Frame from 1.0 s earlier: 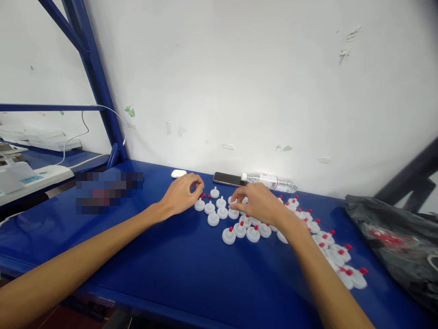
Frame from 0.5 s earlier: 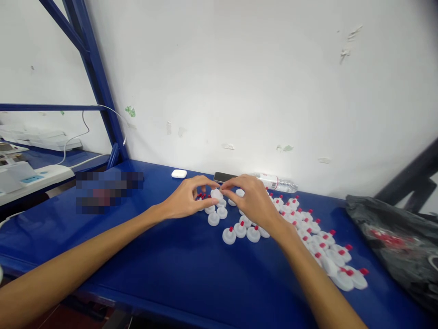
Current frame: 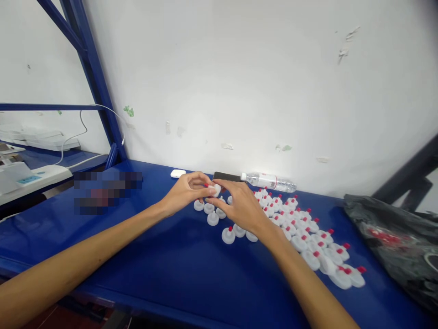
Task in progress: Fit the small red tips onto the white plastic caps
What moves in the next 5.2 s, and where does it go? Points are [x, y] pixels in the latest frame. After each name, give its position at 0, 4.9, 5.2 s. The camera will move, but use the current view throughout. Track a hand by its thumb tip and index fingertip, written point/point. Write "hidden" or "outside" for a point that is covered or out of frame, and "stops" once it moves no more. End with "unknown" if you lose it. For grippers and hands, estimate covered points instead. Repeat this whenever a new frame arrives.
left hand: [217, 189]/[211, 188] [193, 180]/[195, 185] [204, 180]/[209, 183]
right hand: [210, 200]/[213, 181] [314, 238]/[284, 212] [281, 237]/[253, 209]

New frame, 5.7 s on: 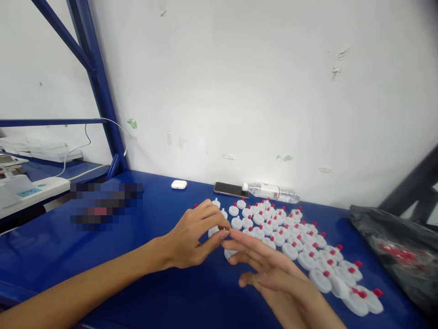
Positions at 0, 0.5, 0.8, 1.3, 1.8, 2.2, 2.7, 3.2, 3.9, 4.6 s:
white plastic spout cap: [229, 254] [229, 254] [229, 254] [240, 258] [241, 254] [271, 233] [231, 266] [210, 247] stops
small red tip: [244, 241] [244, 241] [244, 241] [244, 241] [244, 241] [244, 241] [244, 241] [244, 241] [233, 244] [230, 243]
left hand: [224, 234]/[231, 235] [212, 205]/[204, 218] [224, 235]/[226, 229] [239, 250]/[237, 251] [238, 247]/[224, 259] [201, 186]/[192, 200] [200, 202]/[202, 206] [210, 206]/[212, 209] [232, 249]/[234, 248] [234, 250]/[233, 250]
right hand: [257, 279]/[234, 235] [286, 243]/[287, 270] [266, 241]/[264, 236] [236, 265]/[238, 248] [240, 259]/[237, 242] [271, 237]/[269, 218] [235, 267]/[233, 249] [247, 252]/[244, 245] [246, 255]/[237, 245] [242, 259]/[238, 238]

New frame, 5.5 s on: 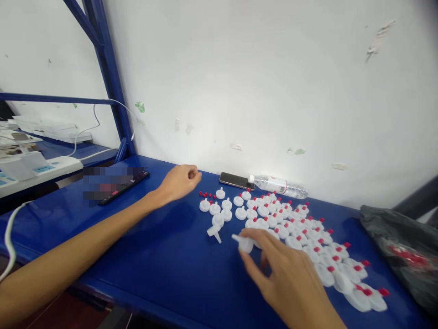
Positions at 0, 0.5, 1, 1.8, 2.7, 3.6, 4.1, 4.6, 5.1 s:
white plastic spout cap: [245, 243] [241, 248] [234, 241] stops
white plastic spout cap: [258, 240] [258, 240] [258, 240] [244, 244] [243, 239] [267, 236] [256, 246] [253, 249] [253, 249]
left hand: [199, 175]/[192, 181] [198, 194]/[196, 198] [202, 186]/[197, 194] [238, 247]/[233, 243] [240, 231]/[223, 240] [201, 191]/[191, 198] [201, 195]/[193, 203] [198, 201]/[186, 202] [199, 202]/[192, 203]
right hand: [248, 248]/[243, 237] [238, 259]/[246, 251] [264, 231]/[265, 230] [242, 247]/[244, 238] [247, 243]/[244, 227] [265, 240]/[259, 223] [255, 252]/[251, 238] [254, 249]/[253, 225] [255, 248]/[250, 228]

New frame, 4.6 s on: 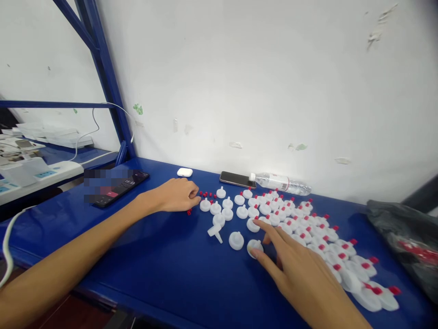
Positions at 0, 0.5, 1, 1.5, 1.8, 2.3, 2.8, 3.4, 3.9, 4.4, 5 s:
white plastic spout cap: [255, 248] [254, 248] [252, 243] [244, 244] stops
white plastic spout cap: [253, 225] [253, 225] [253, 225] [253, 225] [254, 228] [254, 236] [242, 248] [248, 245] [244, 246] [265, 238] [252, 237]
small red tip: [256, 218] [256, 218] [256, 218] [257, 223] [258, 226] [258, 231] [250, 251] [237, 238] hidden hidden hidden
left hand: [199, 201]/[186, 202] [199, 202]/[192, 203] [206, 191]/[204, 195] [206, 191]/[206, 195] [204, 185]/[203, 192] [203, 180]/[203, 188] [246, 265]/[253, 242] [236, 245]/[242, 240] [235, 235]/[226, 245] [197, 188]/[195, 193] [197, 188]/[198, 196]
right hand: [256, 248]/[255, 224] [257, 247]/[252, 226] [258, 249]/[252, 230] [275, 244]/[254, 221] [272, 246]/[253, 224] [265, 234]/[262, 235] [254, 255]/[251, 255] [246, 252]/[245, 227] [254, 250]/[247, 237] [266, 240]/[266, 232] [271, 237]/[266, 231]

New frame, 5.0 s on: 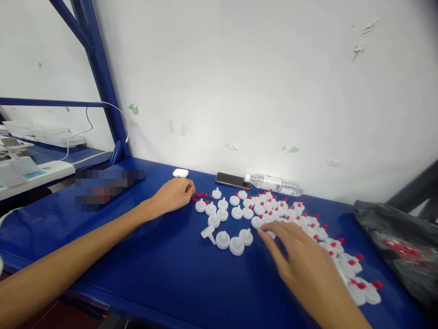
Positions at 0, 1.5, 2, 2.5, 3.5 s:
white plastic spout cap: [269, 234] [244, 245] [243, 242] [281, 225] [266, 239]
left hand: [193, 189]/[194, 197] [236, 246]/[228, 243] [236, 234]/[222, 246] [213, 185]/[200, 203] [206, 191]/[207, 192]
right hand: [265, 236]/[260, 231] [241, 253]/[238, 227] [247, 248]/[237, 227] [286, 233]/[272, 212] [271, 234]/[265, 233]

